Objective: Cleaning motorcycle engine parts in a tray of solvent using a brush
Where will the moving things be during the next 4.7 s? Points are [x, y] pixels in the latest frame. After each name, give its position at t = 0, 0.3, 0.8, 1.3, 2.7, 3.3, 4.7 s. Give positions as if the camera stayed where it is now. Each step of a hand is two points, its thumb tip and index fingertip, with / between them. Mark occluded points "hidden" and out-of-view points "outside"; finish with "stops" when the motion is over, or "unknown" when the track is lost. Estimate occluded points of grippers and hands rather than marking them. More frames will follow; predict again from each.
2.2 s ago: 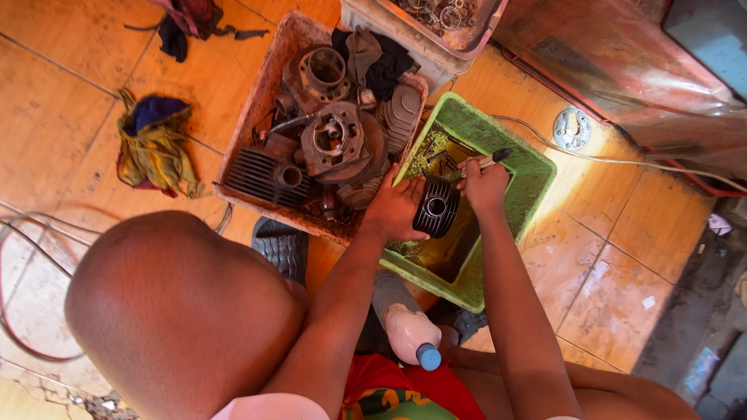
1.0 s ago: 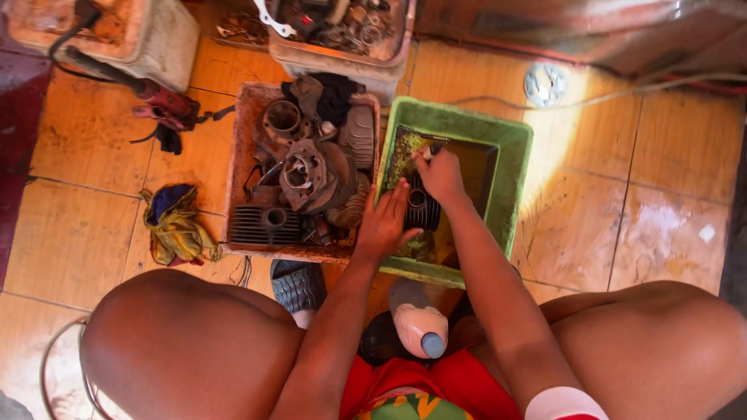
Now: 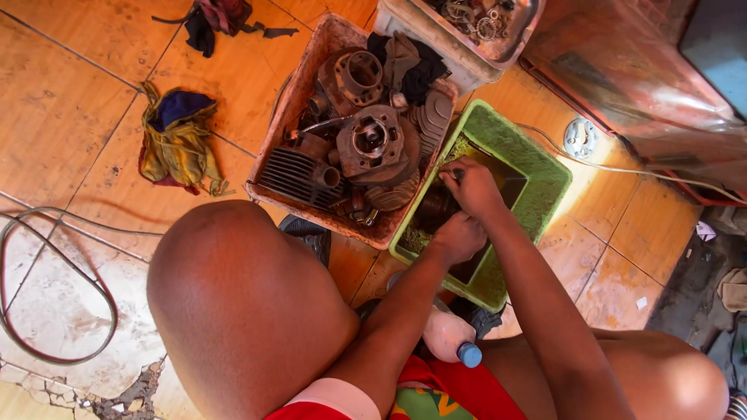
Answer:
wooden brush with black-tipped handle: [453, 175] [451, 164] [443, 174] [448, 183] [460, 160] [492, 166] [504, 231]
black finned engine cylinder block: [439, 210] [438, 213] [437, 214] [441, 214] [446, 204] [469, 216] [467, 208]
left hand: [481, 237]/[482, 229] [484, 237]/[486, 226] [484, 233]/[483, 231] [483, 236]/[482, 227] [494, 226]/[492, 220] [493, 243]/[497, 234] [475, 212]/[467, 181]
right hand: [438, 172]/[446, 173] [436, 165]/[462, 188] [429, 186]/[460, 198] [436, 180]/[449, 187] [448, 169]/[473, 185] [482, 167]/[488, 190] [506, 223]/[492, 218]

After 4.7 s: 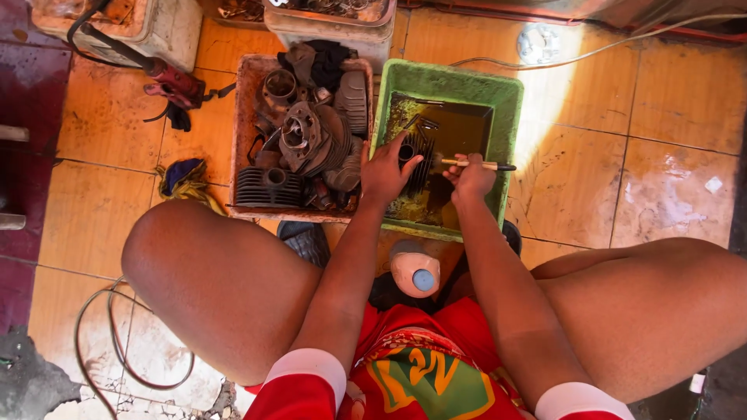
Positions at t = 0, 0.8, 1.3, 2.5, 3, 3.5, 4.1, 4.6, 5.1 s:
wooden brush with black-tipped handle: [473, 165] [464, 174] [462, 165] [446, 157] [462, 150] [456, 144] [457, 128] [459, 160] [460, 171]
black finned engine cylinder block: [413, 156] [413, 158] [412, 163] [415, 173] [429, 176] [420, 168] [418, 174] [420, 165] [418, 164]
left hand: [419, 157]/[404, 132] [421, 153]/[397, 138] [423, 179]/[400, 148] [417, 173]/[389, 147] [425, 170]/[398, 152] [409, 163]/[391, 147] [415, 186]/[397, 155] stops
right hand: [471, 157]/[456, 157] [454, 170]/[445, 176] [456, 157]/[451, 168] [433, 158]/[434, 164] [451, 151]/[456, 156] [447, 146]/[447, 154] [449, 139]/[467, 144] [455, 170]/[449, 163] [456, 179]/[454, 179]

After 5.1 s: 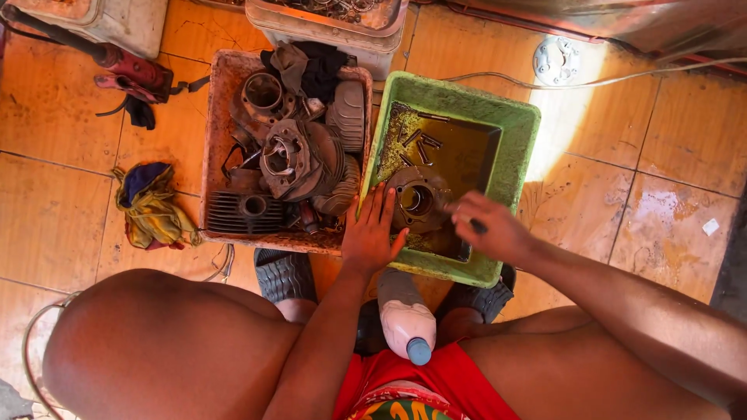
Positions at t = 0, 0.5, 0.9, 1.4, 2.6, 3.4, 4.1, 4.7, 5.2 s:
wooden brush with black-tipped handle: [462, 216] [442, 168] [440, 162] [439, 171] [431, 194] [419, 210] [425, 202] [424, 201] [463, 199]
right hand: [456, 225]/[455, 224] [435, 172]/[429, 163] [433, 165]/[427, 163] [431, 176]/[430, 170] [420, 197]/[422, 198] [407, 218]/[405, 219] [414, 204]/[407, 205] [411, 207]/[405, 202] [455, 203]/[448, 199]

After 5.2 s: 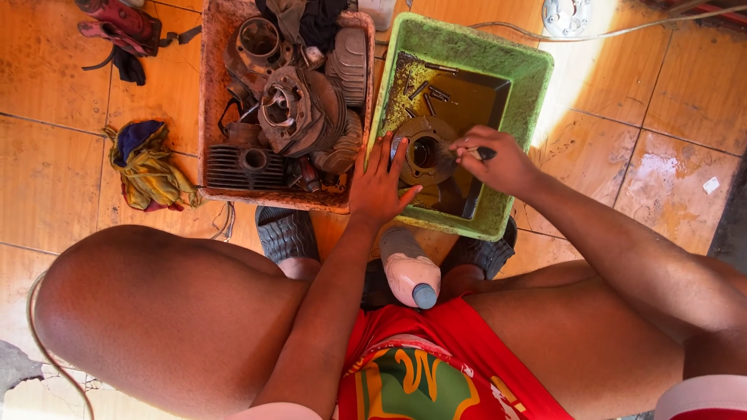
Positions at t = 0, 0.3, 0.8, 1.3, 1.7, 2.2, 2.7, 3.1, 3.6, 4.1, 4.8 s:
wooden brush with black-tipped handle: [467, 152] [452, 175] [471, 166] [444, 146] [420, 132] [424, 109] [433, 116] [416, 144] [422, 164] [428, 154] [433, 161]
black finned engine cylinder block: [425, 152] [423, 157] [419, 166] [420, 164] [423, 167] [421, 165] stops
left hand: [422, 184]/[405, 138] [416, 203]/[401, 150] [425, 209]/[396, 159] [409, 197]/[408, 156] [413, 197]/[413, 158] [413, 194]/[399, 150] [412, 195]/[395, 151] [412, 195]/[385, 149] [412, 196]/[392, 148] stops
right hand: [459, 155]/[451, 152] [445, 180]/[437, 178] [460, 170]/[456, 171] [435, 145]/[433, 140] [412, 128]/[424, 139] [411, 113]/[409, 121] [427, 106]/[426, 112] [411, 143]/[409, 149] [414, 171]/[410, 177] [416, 158]/[410, 157] [425, 172]/[419, 172]

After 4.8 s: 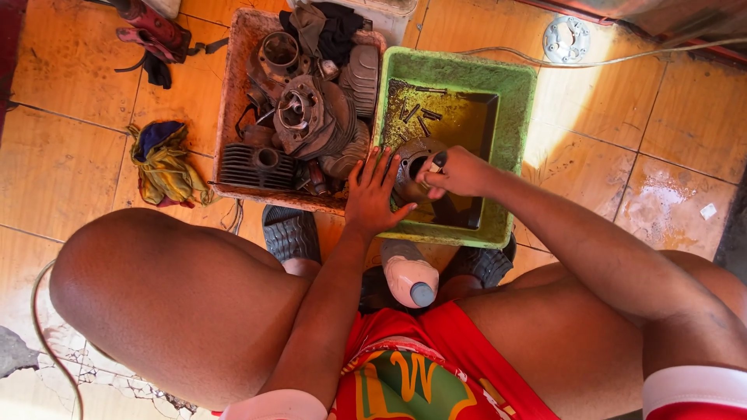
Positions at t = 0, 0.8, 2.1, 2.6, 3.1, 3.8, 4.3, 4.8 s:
wooden brush with black-tipped handle: [433, 168] [431, 159] [432, 169] [455, 142] [438, 138] [460, 133] [446, 163] [422, 181]
left hand: [415, 203]/[399, 155] [415, 201]/[393, 154] [417, 202]/[400, 155] [416, 198]/[404, 157] [414, 198]/[404, 157] [415, 198]/[404, 157] [414, 196]/[403, 156] [400, 190]/[402, 156]
right hand: [425, 178]/[420, 179] [421, 163]/[415, 161] [416, 174]/[415, 178] [445, 143]/[448, 148] [430, 137]/[422, 134] [453, 130]/[448, 132] [442, 173]/[439, 172] [410, 186]/[409, 190]

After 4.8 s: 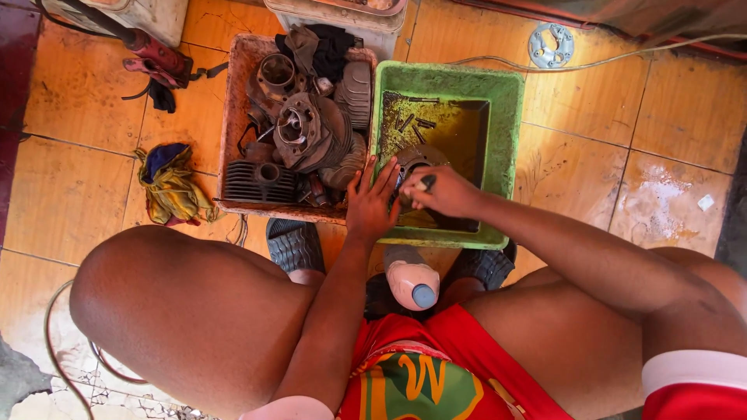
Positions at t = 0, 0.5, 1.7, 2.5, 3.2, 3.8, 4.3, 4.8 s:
wooden brush with black-tipped handle: [419, 187] [417, 167] [439, 140] [446, 140] [435, 167] [396, 211] [402, 216] [393, 192]
left hand: [399, 196]/[399, 164] [410, 206]/[389, 160] [416, 205]/[397, 162] [416, 205]/[398, 162] [412, 205]/[397, 166] [366, 194]/[375, 164] [365, 186]/[379, 167] [359, 178]/[376, 162]
right hand: [408, 192]/[407, 196] [412, 171]/[404, 166] [427, 140]/[424, 140] [437, 140]/[436, 139] [428, 183]/[441, 194] [393, 212]/[392, 207] [397, 216]/[401, 212] [386, 196]/[386, 195]

